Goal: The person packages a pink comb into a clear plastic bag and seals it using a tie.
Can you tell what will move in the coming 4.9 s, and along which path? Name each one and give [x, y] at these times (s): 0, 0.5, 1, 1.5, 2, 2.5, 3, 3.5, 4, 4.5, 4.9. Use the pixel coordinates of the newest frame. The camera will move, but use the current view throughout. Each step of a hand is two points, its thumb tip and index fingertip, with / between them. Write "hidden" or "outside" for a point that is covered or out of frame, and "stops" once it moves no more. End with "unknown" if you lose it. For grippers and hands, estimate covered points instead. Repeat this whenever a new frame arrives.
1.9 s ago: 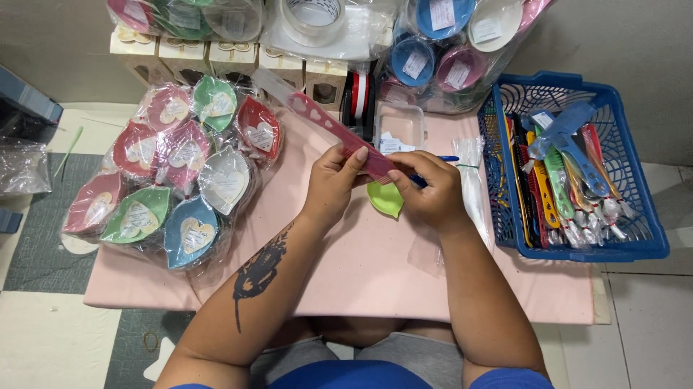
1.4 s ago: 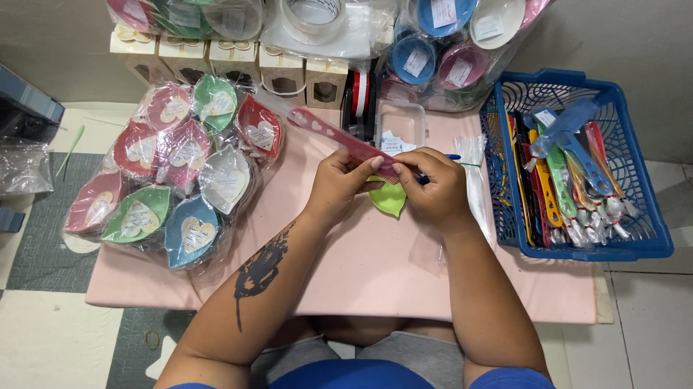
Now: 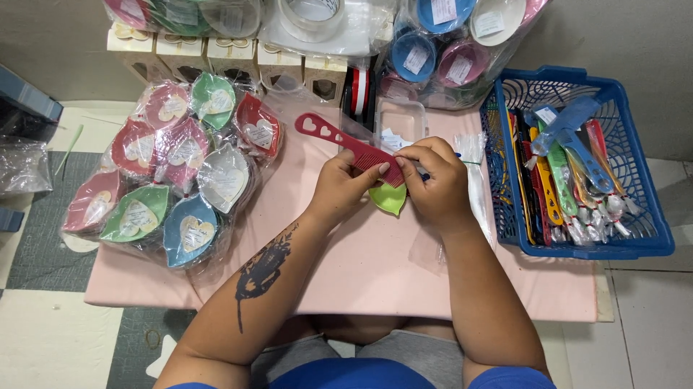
pink comb: [350, 146] [349, 146] [348, 149] [345, 150] [345, 151] [344, 152] [349, 152] [348, 148] [344, 148] [342, 153] [336, 159]
clear plastic comb bag: [336, 136] [336, 136] [335, 140] [332, 141] [329, 143] [329, 145] [333, 145] [334, 139] [330, 140] [327, 145] [320, 150]
left hand: [386, 165]/[379, 163] [383, 159]/[379, 162] [386, 155]/[382, 160] [377, 152]/[376, 157] [371, 151]/[376, 148] [371, 153]/[375, 146] [278, 112]/[291, 107] [373, 155]/[379, 140] [362, 151]/[369, 141] [351, 148]/[361, 143] [334, 146]/[350, 150]
right hand: [401, 154]/[397, 154] [397, 162]/[393, 158] [400, 162]/[396, 159] [395, 163]/[388, 158] [398, 165]/[393, 149] [402, 165]/[387, 149] [407, 163]/[391, 149] [409, 160]/[393, 146] [405, 168]/[387, 148] [406, 172]/[386, 158] [396, 178]/[377, 167]

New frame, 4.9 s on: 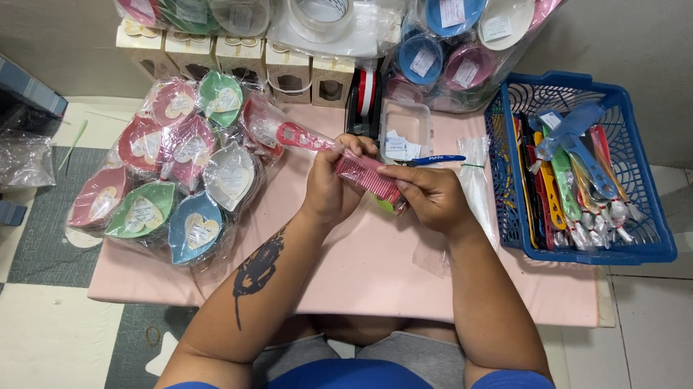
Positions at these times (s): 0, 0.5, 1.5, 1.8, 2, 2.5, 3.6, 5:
pink comb: [341, 159] [320, 164] [322, 169] [327, 165] [335, 155] [348, 134] [347, 140] [350, 149]
clear plastic comb bag: [326, 149] [309, 154] [309, 152] [317, 150] [324, 142] [335, 124] [331, 133] [334, 144]
left hand: [340, 146]/[355, 150] [283, 132]/[321, 153] [314, 141]/[316, 154] [329, 150]/[330, 161] [335, 141]/[347, 142] [373, 146]/[374, 146] [374, 147]/[367, 147] [388, 156]/[381, 159]
right hand: [401, 178]/[382, 167] [376, 190]/[358, 175] [392, 186]/[383, 176] [372, 200]/[371, 200] [376, 191]/[377, 192] [397, 168]/[395, 168] [402, 164]/[401, 159] [409, 170]/[406, 160]

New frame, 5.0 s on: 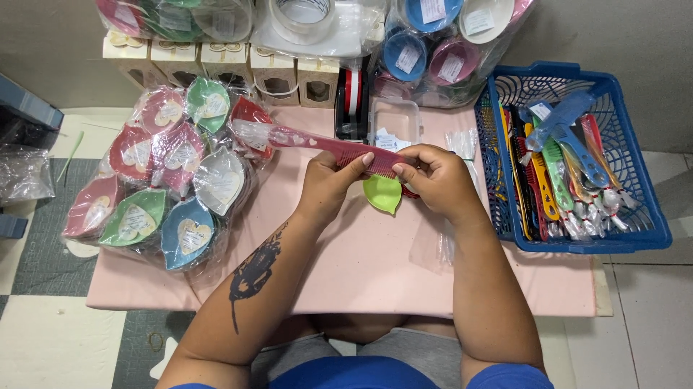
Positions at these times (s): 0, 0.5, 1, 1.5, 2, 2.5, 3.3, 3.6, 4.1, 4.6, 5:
pink comb: [338, 149] [335, 152] [303, 141] [289, 138] [291, 138] [291, 137] [292, 136] [294, 135] stops
clear plastic comb bag: [322, 145] [318, 148] [292, 146] [277, 144] [278, 144] [279, 143] [280, 142] [282, 141] stops
left hand: [376, 154]/[370, 158] [371, 153]/[371, 154] [332, 132]/[329, 137] [317, 128]/[317, 135] [319, 130]/[319, 136] [319, 129]/[318, 134] [322, 126]/[319, 131] [321, 128]/[320, 135] [329, 129]/[326, 139] [332, 129]/[327, 138] [334, 124]/[331, 143]
right hand: [397, 167]/[395, 157] [401, 164]/[397, 151] [415, 154]/[410, 148] [368, 138]/[364, 132] [362, 142]/[358, 140] [359, 134]/[359, 136] [358, 153]/[357, 154] [359, 155]/[357, 154] [355, 154]/[356, 157] [356, 161]/[354, 162] [354, 144]/[352, 137]

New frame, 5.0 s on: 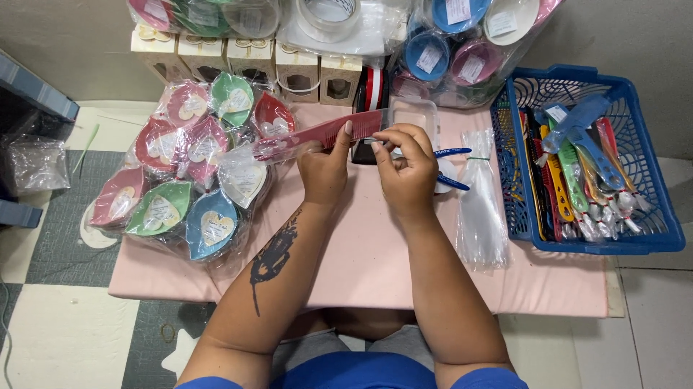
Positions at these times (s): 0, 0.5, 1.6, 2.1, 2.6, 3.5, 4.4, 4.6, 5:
pink comb: [319, 134] [328, 136] [330, 137] [328, 137] [324, 134] [331, 136] [380, 179] [378, 185] [371, 188]
clear plastic comb bag: [307, 138] [311, 139] [314, 139] [312, 139] [308, 136] [314, 135] [376, 165] [374, 170] [370, 175]
left hand: [356, 121]/[351, 140] [363, 129]/[352, 158] [368, 130]/[355, 161] [366, 129]/[356, 154] [358, 128]/[353, 148] [371, 126]/[368, 136] [375, 148]/[387, 152] [363, 134]/[368, 135] [359, 131]/[359, 127]
right hand: [378, 141]/[376, 134] [375, 143]/[377, 131] [379, 143]/[374, 133] [375, 145]/[370, 130] [377, 152]/[366, 132] [403, 138]/[400, 113] [391, 186]/[386, 178] [386, 189]/[385, 184] [378, 196]/[376, 191]

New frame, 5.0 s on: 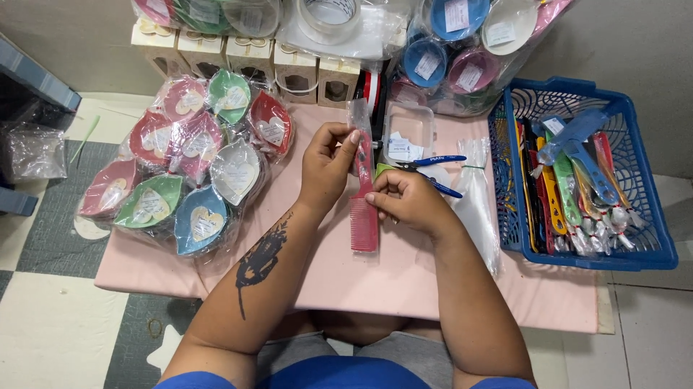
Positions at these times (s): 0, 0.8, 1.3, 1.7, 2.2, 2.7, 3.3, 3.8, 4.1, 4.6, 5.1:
pink comb: [363, 191] [371, 217] [367, 215] [365, 226] [356, 241] [353, 246] stops
clear plastic comb bag: [363, 178] [375, 206] [372, 204] [371, 218] [365, 234] [361, 239] stops
left hand: [353, 134]/[353, 130] [381, 158]/[379, 158] [384, 167]/[378, 156] [390, 182]/[386, 178] [398, 210]/[392, 204] [393, 219]/[391, 217] [397, 225]/[390, 224] [398, 229]/[395, 227] [395, 215]/[394, 223] stops
right hand: [369, 200]/[369, 195] [377, 183]/[382, 183] [391, 167]/[391, 173] [397, 169]/[397, 167] [402, 197]/[396, 177] [403, 208]/[396, 198] [406, 209]/[399, 203] [408, 213]/[401, 208] [411, 211]/[404, 206] [410, 209]/[402, 207] [405, 230]/[400, 209]

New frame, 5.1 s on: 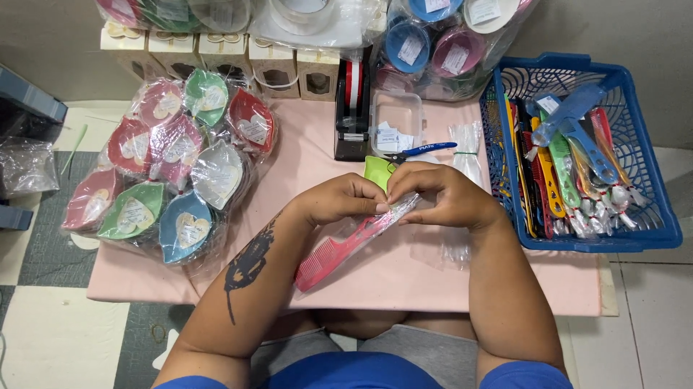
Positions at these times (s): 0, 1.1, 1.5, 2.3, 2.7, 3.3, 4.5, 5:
right hand: [394, 223]/[388, 203] [391, 201]/[390, 195] [389, 200]/[386, 193] [390, 194]/[388, 195] [395, 209]/[385, 196] [390, 208]/[380, 204] [391, 199]/[387, 199] [391, 198]/[388, 198]

